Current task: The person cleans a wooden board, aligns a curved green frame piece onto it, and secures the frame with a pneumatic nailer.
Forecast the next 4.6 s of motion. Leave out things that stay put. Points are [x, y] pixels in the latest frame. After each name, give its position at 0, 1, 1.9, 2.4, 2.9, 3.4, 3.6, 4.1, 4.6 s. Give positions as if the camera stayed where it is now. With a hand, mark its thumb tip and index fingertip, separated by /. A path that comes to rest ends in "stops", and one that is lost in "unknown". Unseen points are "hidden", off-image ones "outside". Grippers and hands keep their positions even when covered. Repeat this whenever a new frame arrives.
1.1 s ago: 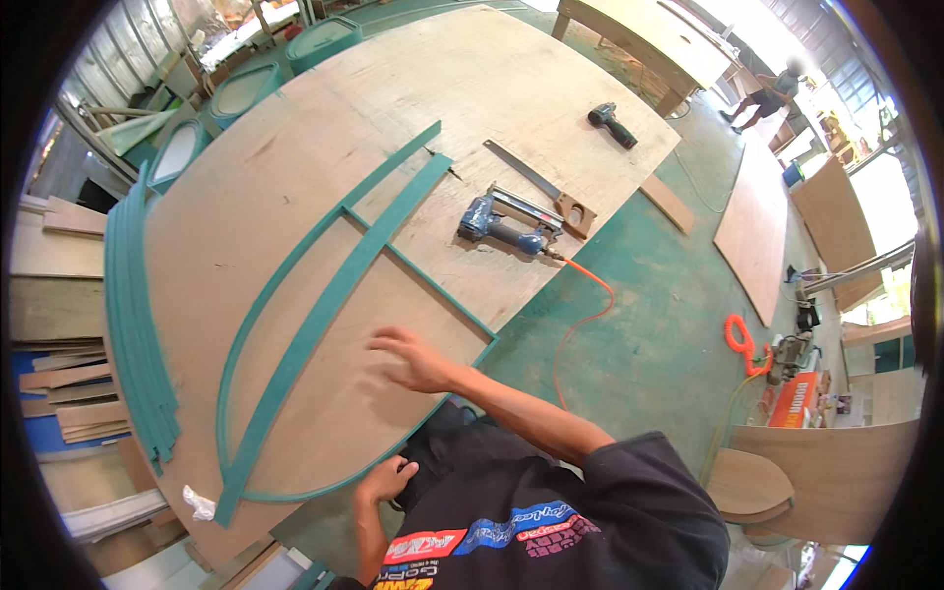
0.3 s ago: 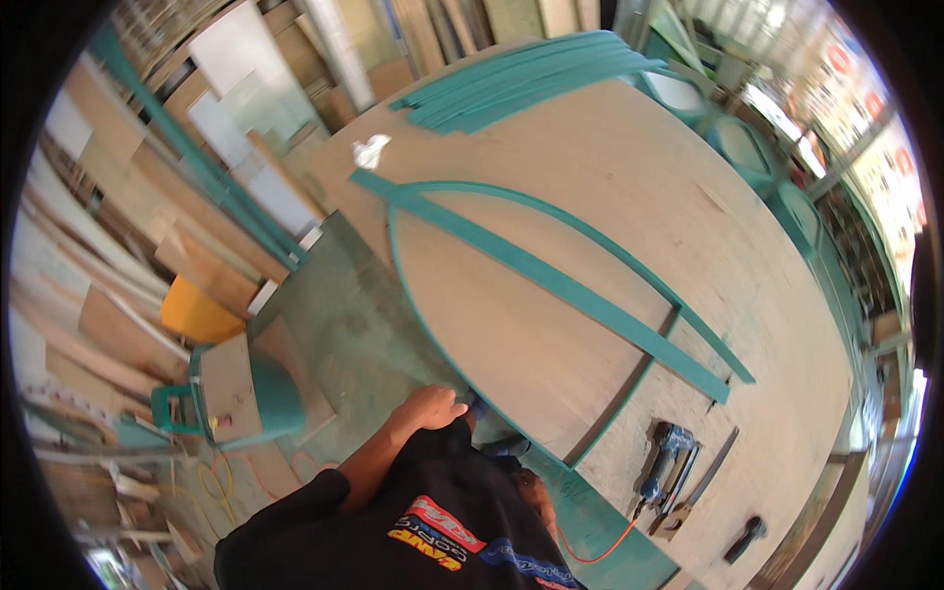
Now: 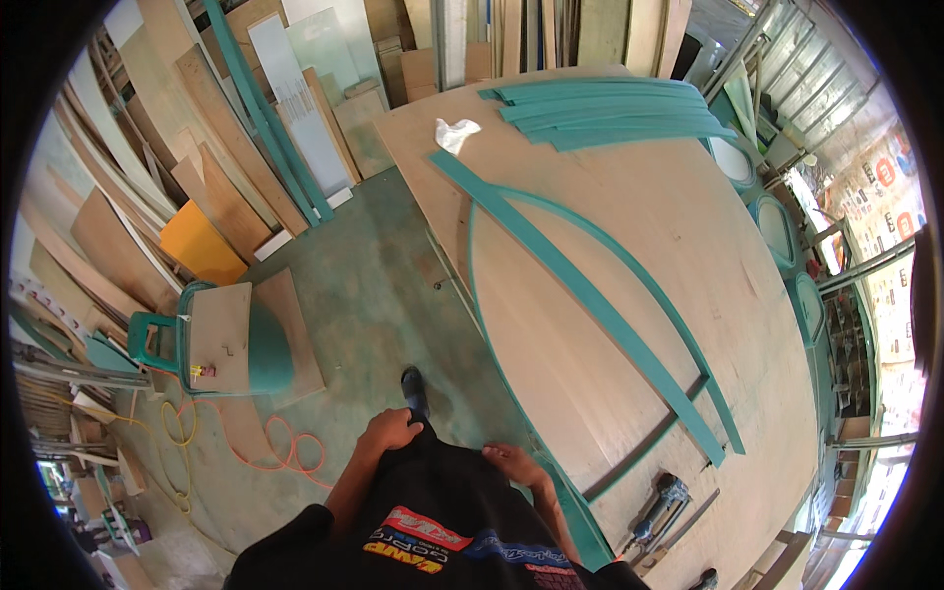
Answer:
white plastic glue bag: [456, 134] [454, 145] [453, 153] [381, 238] [415, 298] [520, 460] [541, 478] [543, 479] [471, 442]
long straight green strip: [590, 299] [590, 299] [581, 322] [588, 297] [609, 300] [635, 340] stops
left hand: [421, 425]/[406, 423] [364, 247]/[362, 250] [446, 181]/[438, 189] [477, 165]/[470, 174] [471, 154]/[473, 148] [427, 168]/[431, 156] [386, 216]/[390, 207] [408, 242]/[407, 237] [468, 440]/[485, 431]
right hand: [486, 449]/[485, 447] [449, 131]/[470, 144] [455, 145]/[463, 149] [394, 234]/[409, 246] [431, 309]/[435, 307] [546, 475]/[539, 467] [564, 490]/[563, 482] [567, 489]/[559, 482] [486, 447]/[491, 445]

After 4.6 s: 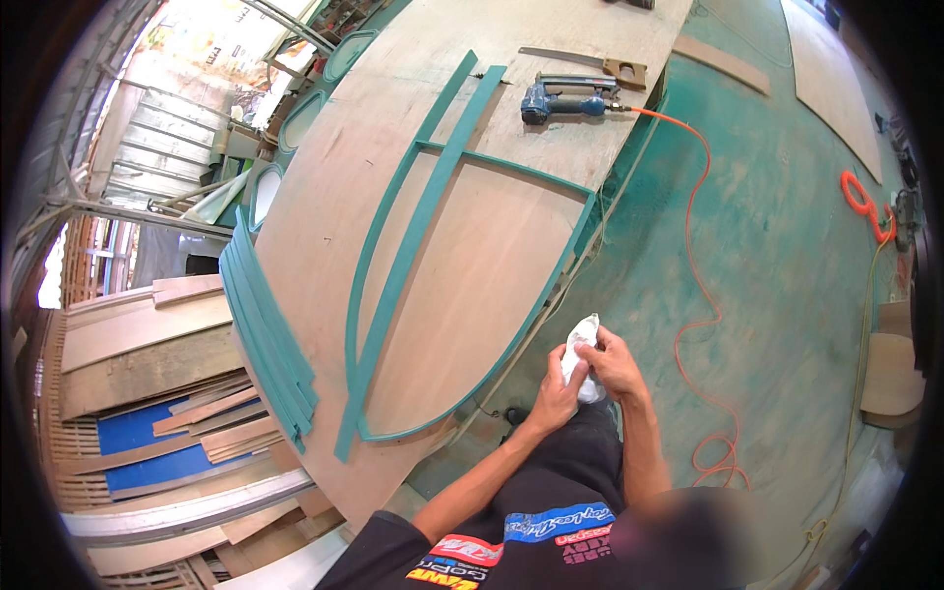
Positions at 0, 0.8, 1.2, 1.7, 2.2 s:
white plastic glue bag: [583, 358] [604, 248] [585, 238] [585, 233] [577, 251]
left hand: [579, 367]/[567, 348] [503, 430]/[495, 426] [473, 454]/[470, 454] stops
right hand: [580, 343]/[577, 336] [611, 211]/[601, 220] [598, 201]/[587, 209] [598, 200]/[592, 207] [592, 218]/[584, 227]

